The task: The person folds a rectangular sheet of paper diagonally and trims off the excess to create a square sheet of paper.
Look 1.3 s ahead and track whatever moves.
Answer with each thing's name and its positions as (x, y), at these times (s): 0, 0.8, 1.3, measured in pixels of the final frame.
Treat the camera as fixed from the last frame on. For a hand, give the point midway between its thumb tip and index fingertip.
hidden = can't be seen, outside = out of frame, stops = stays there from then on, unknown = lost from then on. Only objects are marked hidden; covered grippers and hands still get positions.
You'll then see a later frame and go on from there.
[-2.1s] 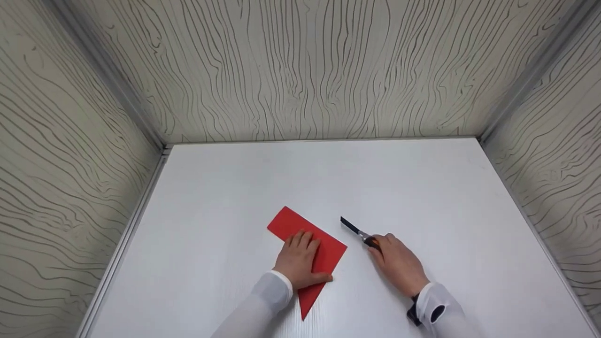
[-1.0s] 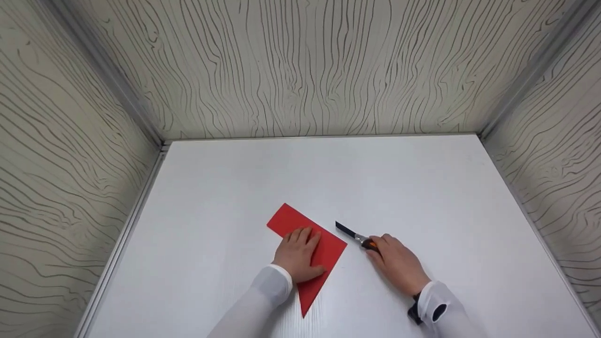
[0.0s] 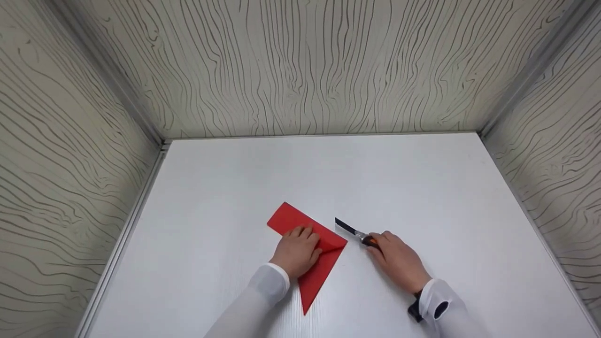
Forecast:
black and orange utility knife: (370, 240) (377, 256) (366, 252)
right hand: (375, 251) (380, 265) (371, 260)

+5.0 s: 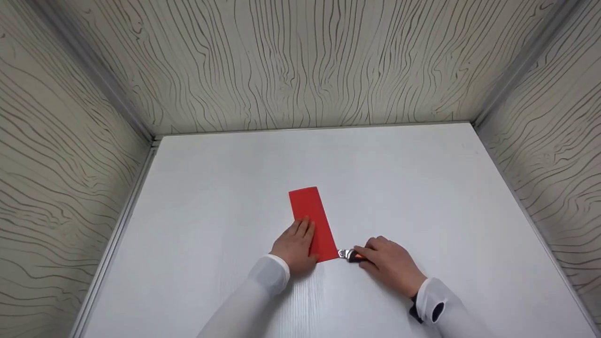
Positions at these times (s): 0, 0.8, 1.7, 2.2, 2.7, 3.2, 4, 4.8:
black and orange utility knife: (357, 255) (362, 250) (359, 246) (361, 244) (358, 244) (357, 242) (360, 240) (355, 238)
right hand: (364, 264) (369, 259) (367, 255) (370, 253) (366, 253) (364, 252) (368, 249) (362, 248)

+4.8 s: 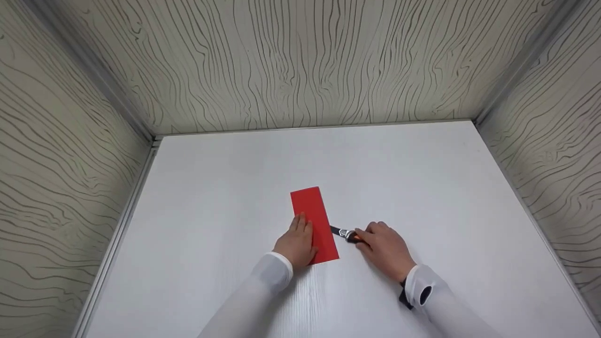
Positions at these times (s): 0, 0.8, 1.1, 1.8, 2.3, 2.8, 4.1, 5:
black and orange utility knife: (356, 238) (360, 234) (356, 234) (350, 231) (354, 227) (354, 227) (355, 224) (348, 220)
right hand: (363, 247) (367, 243) (363, 243) (358, 240) (362, 236) (362, 236) (363, 233) (357, 229)

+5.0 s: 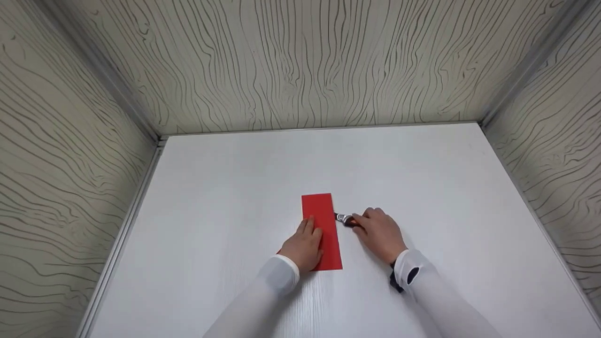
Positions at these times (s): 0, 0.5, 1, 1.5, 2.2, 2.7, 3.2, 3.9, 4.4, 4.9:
black and orange utility knife: (352, 222) (358, 219) (353, 218) (349, 216) (356, 214) (350, 211) (348, 208) (352, 207) (363, 202) (391, 200)
right hand: (360, 230) (366, 228) (361, 227) (357, 224) (364, 222) (358, 220) (354, 217) (360, 216) (370, 210) (398, 210)

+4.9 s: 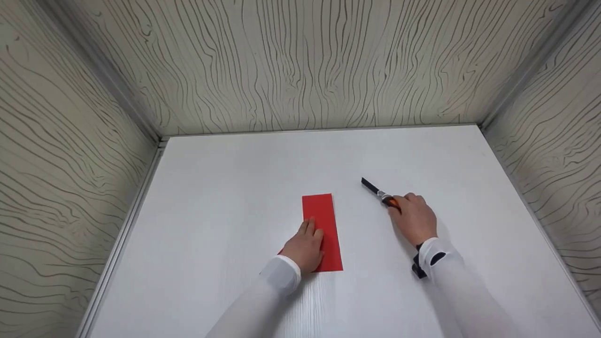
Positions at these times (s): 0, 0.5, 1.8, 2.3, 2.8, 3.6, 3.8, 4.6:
black and orange utility knife: (392, 202) (419, 211) (426, 216) stops
narrow red paper strip: (324, 231) (324, 231) (324, 231) (321, 232) (322, 231) (332, 230) (341, 229) (380, 228)
left hand: (328, 251) (328, 252) (328, 247) (319, 265) (316, 272) stops
right hand: (398, 212) (426, 221) (330, 250) (331, 252) (321, 252) (331, 253) (338, 252) (376, 249)

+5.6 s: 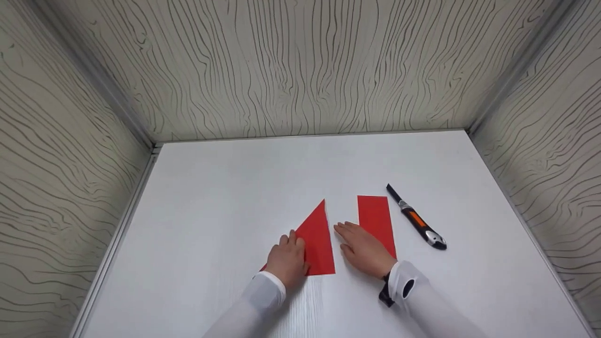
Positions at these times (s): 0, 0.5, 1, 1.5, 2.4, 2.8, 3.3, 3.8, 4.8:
red paper sheet: (311, 248) (311, 248) (311, 246) (310, 245) (308, 237) (316, 233) (317, 224) (318, 225) (314, 232)
left hand: (310, 267) (314, 261) (314, 263) (314, 262) (305, 240) (307, 246) (288, 229) (284, 226) (284, 231)
right hand: (344, 246) (334, 247) (329, 248) (327, 239) (334, 226) (339, 223) (351, 222) (353, 226) (346, 231)

